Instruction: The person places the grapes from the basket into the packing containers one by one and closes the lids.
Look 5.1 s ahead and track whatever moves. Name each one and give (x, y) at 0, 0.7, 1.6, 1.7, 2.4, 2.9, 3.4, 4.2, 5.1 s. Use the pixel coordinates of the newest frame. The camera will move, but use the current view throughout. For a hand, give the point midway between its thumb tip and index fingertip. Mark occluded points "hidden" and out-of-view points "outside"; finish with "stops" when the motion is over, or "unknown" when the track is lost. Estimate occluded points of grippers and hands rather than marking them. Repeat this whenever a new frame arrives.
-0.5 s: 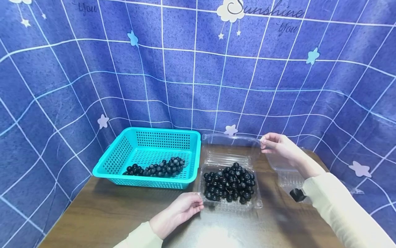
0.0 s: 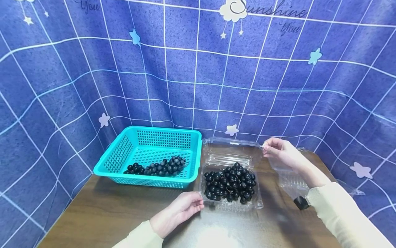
left hand: (198, 197) (198, 195) (197, 194) (197, 194) (197, 195) (195, 188) (195, 188) (197, 192) (198, 196)
right hand: (259, 148) (260, 156) (260, 167) (260, 169) (260, 183) (259, 191) (259, 199) (258, 205) (256, 204)

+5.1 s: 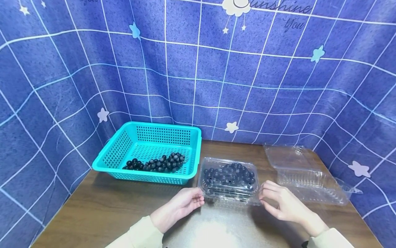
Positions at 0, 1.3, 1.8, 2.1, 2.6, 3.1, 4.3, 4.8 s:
right hand: (256, 202) (260, 185) (258, 189) (256, 191) (253, 195) stops

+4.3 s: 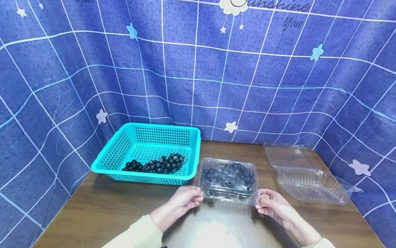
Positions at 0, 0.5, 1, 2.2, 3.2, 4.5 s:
left hand: (198, 192) (198, 192) (195, 192) (186, 186) (173, 177) (176, 180)
right hand: (253, 198) (253, 197) (254, 197) (249, 188) (231, 194) (231, 194)

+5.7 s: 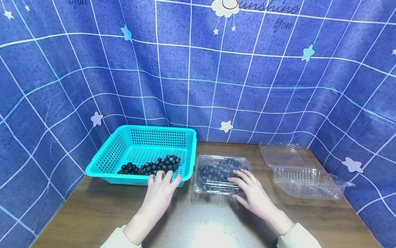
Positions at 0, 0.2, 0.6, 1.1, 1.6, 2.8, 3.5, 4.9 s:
clear plastic clamshell filled with grapes: (222, 176) (222, 174) (222, 172) (222, 169) (221, 165) (219, 156) (220, 151) (221, 146)
right hand: (226, 187) (226, 186) (226, 183) (226, 180) (225, 176) (223, 166) (224, 160) (225, 154)

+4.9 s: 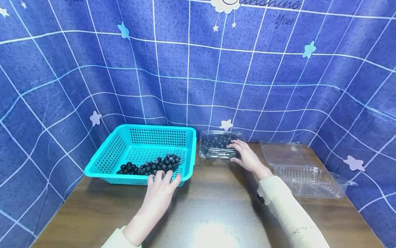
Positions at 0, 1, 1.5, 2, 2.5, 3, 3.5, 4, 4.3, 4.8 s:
right hand: (225, 153) (230, 145) (241, 137) (256, 132) (272, 133) (283, 137) (294, 143) (304, 151) (309, 155) (312, 162)

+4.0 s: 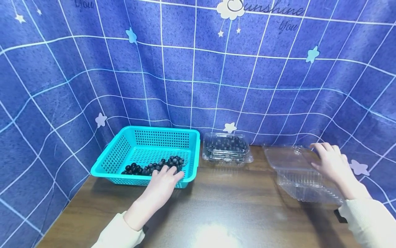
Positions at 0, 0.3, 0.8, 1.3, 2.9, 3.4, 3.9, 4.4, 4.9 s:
right hand: (307, 155) (313, 159) (316, 166) (322, 173) unknown

